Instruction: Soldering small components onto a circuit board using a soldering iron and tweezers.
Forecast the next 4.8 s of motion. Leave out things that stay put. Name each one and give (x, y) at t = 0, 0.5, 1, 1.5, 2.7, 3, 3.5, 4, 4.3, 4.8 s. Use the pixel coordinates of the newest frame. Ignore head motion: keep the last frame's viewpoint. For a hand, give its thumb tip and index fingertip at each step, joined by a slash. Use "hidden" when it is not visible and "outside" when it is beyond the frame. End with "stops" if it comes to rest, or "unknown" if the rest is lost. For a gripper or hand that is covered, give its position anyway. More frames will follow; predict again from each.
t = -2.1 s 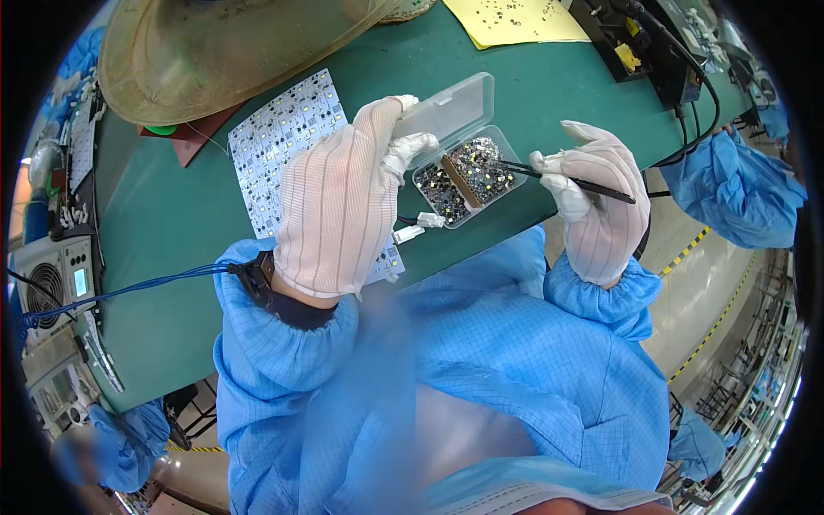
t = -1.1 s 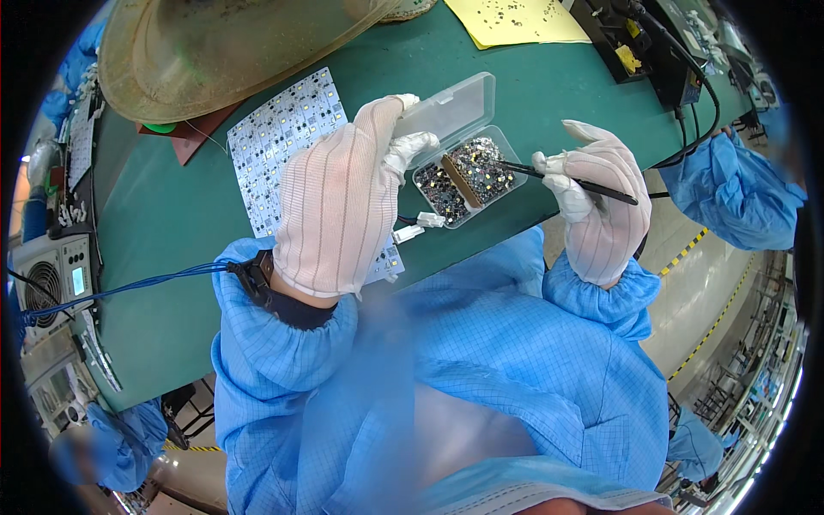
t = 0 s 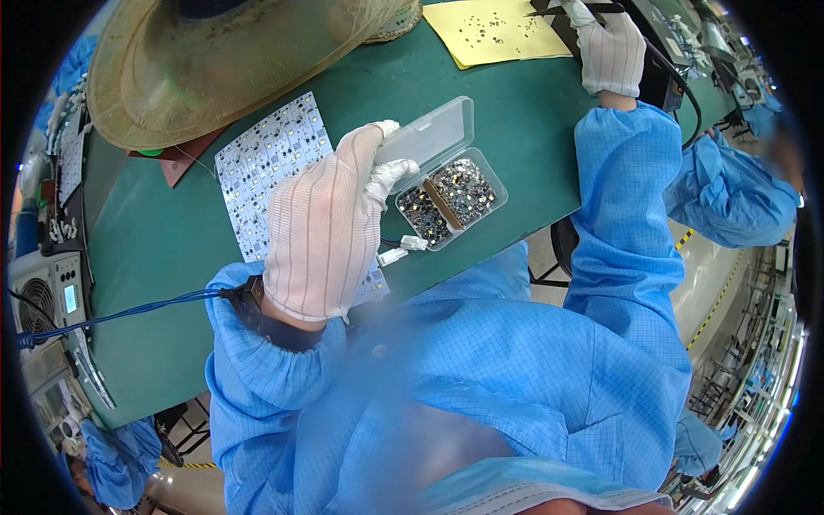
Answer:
black tweezers: (575, 9) (556, 173) (541, 189) (546, 191) (537, 201) stops
right hand: outside (537, 170)/(544, 147) (510, 200)/(524, 172) (517, 198)/(532, 174) (506, 200)/(527, 183) (506, 199)/(526, 181) (502, 204)/(527, 180) (514, 194)/(532, 182) (513, 193)/(529, 182) (508, 201)/(529, 178)

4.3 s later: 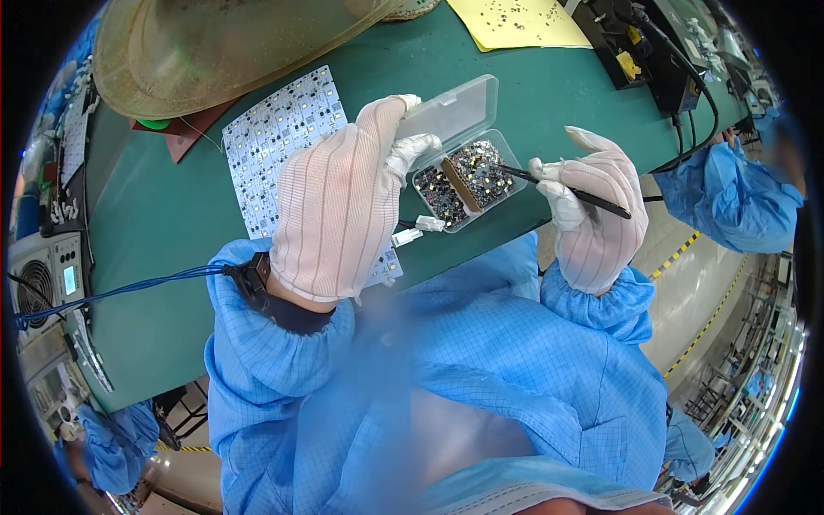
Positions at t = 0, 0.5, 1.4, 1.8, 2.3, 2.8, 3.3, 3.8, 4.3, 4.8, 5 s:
black tweezers: (564, 189) (565, 189) (608, 16) (601, 26) (621, 107) (595, 192) (576, 194) (563, 191) (553, 199) (553, 205) (557, 205)
right hand: (536, 180)/(552, 169) (531, 187)/(553, 165) (601, 7)/(604, 10) (598, 18)/(600, 9) (617, 90)/(620, 82) (585, 190)/(593, 177) (539, 195)/(563, 174) (524, 194)/(546, 169) (513, 196)/(540, 178) (508, 204)/(537, 185) (516, 204)/(544, 182)

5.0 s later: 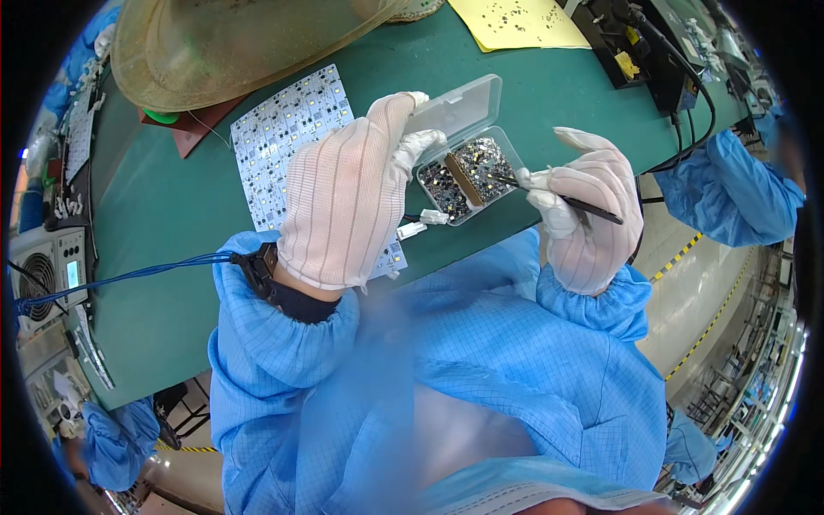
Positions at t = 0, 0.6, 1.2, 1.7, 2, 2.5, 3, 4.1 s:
black tweezers: (556, 197) outside (559, 2) (540, 5) (559, 9) hidden hidden hidden
clear plastic component box with hinged lid: (471, 174) (474, 177) (474, 174) (470, 174) (466, 174) (479, 174) (473, 173) (488, 185)
left hand: (425, 141)/(412, 105) (419, 143)/(409, 107) (424, 144)/(413, 111) (422, 143)/(411, 109) (424, 143)/(412, 105) (469, 248)/(468, 174) (428, 236)/(472, 171) (375, 226)/(378, 163)
right hand: (516, 196)/(544, 175) outside outside (519, 3)/outside (553, 12)/(556, 1) (589, 155)/(579, 129) (534, 206)/(497, 186) (512, 199)/(463, 144)

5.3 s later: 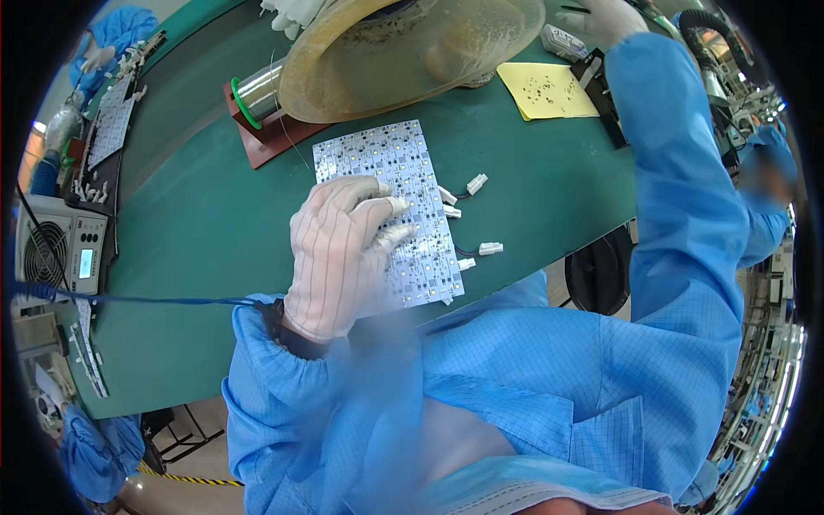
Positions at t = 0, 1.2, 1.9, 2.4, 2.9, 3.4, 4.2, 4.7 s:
white LED circuit board panel: (388, 215) (398, 222) (398, 222) (401, 223) (404, 230) stops
thin solder wire: (299, 153) (326, 145) (329, 146) (327, 152) (322, 148) (313, 148) (338, 152) (352, 152)
soldering iron with black handle: (639, 88) (639, 88) (639, 88) (639, 88) (639, 88) (656, 106) (570, 132) (477, 134)
left hand: (403, 234)/(397, 207) (317, 171)/(300, 156) (305, 156)/(291, 148) (318, 159)/(309, 153) (308, 160)/(307, 173) (302, 161)/(302, 173) (310, 152)/(303, 148) (331, 165)/(322, 160)
right hand: (571, 23)/outside (558, 254)/(557, 195) (485, 315)/(482, 191) (469, 294)/(473, 204) (663, 135)/(648, 117) (678, 124)/(668, 109) (598, 137)/(605, 121) (527, 121)/(494, 116)

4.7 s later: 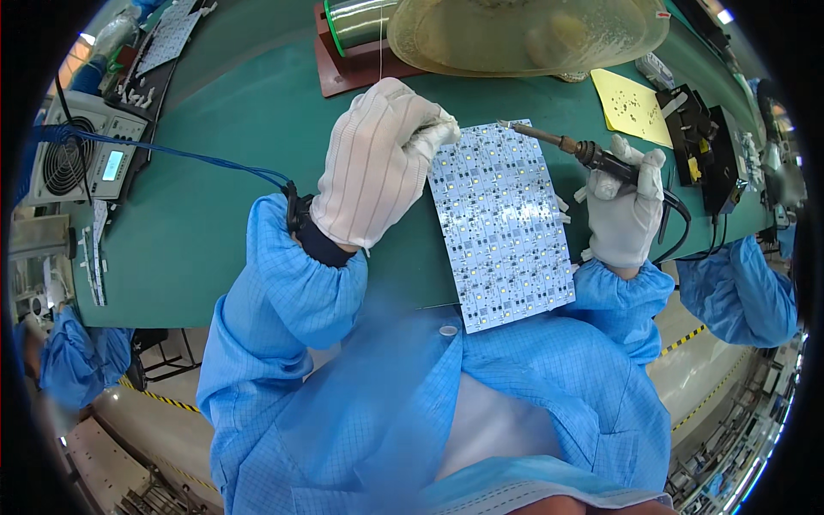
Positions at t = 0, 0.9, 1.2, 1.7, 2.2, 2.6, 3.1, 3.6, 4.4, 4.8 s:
thin solder wire: (475, 126) (473, 130) (472, 123) (456, 96) (467, 124) (481, 137) (480, 138) (467, 134) (438, 133) (436, 136)
soldering iron with black handle: (588, 153) (585, 156) (593, 154) (649, 108) (634, 177) (591, 165) (588, 166) (576, 170) (697, 192) (682, 186)
left hand: (445, 131)/(437, 123) (443, 132)/(433, 124) (445, 126)/(435, 115) (431, 104)/(409, 93) (441, 119)/(423, 109) (451, 142)/(435, 127) (450, 143)/(434, 127) (437, 139)/(427, 125) (413, 135)/(406, 128) (416, 148)/(409, 135)
right hand: (636, 159)/(606, 141) (616, 159)/(598, 141) (628, 160)/(609, 146) (646, 111)/(638, 90) (694, 207)/(667, 182) (646, 162)/(610, 155) (643, 162)/(606, 155) (649, 165)/(600, 159) (726, 207)/(709, 194) (706, 191)/(690, 188)

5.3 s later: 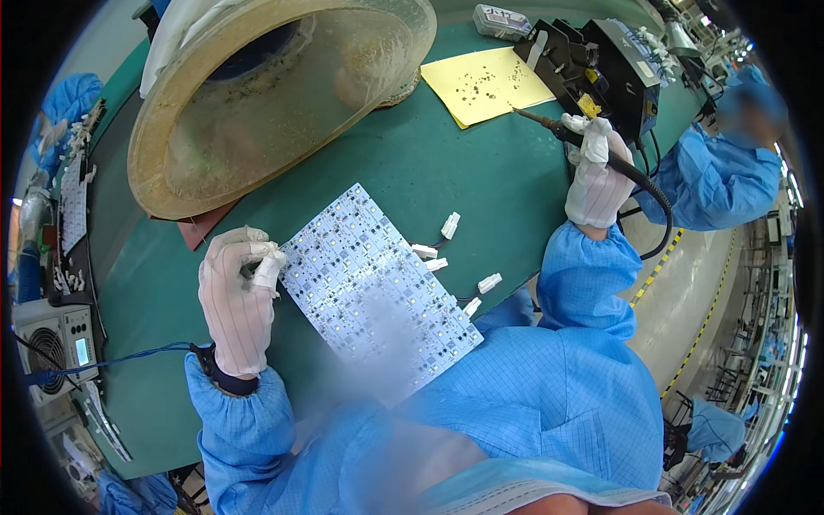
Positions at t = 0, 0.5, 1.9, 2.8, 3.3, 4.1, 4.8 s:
thin solder wire: (290, 241) (291, 241) (289, 237) (289, 233) (289, 233) (287, 234) (279, 260)
soldering iron with black handle: (566, 134) (566, 131) (593, 158) (544, 179) (542, 178) (536, 227) (349, 272)
left hand: (280, 261)/(264, 255) (282, 261)/(264, 255) (273, 253)/(264, 250) (266, 246)/(258, 242) (266, 246)/(259, 243) (269, 247)/(261, 244) (265, 271)/(246, 272)
right hand: (595, 122)/(577, 124) (594, 119)/(577, 121) (638, 176)/(632, 162) (578, 180)/(562, 169) (573, 185)/(564, 170) (610, 259)/(566, 222) (387, 311)/(382, 266)

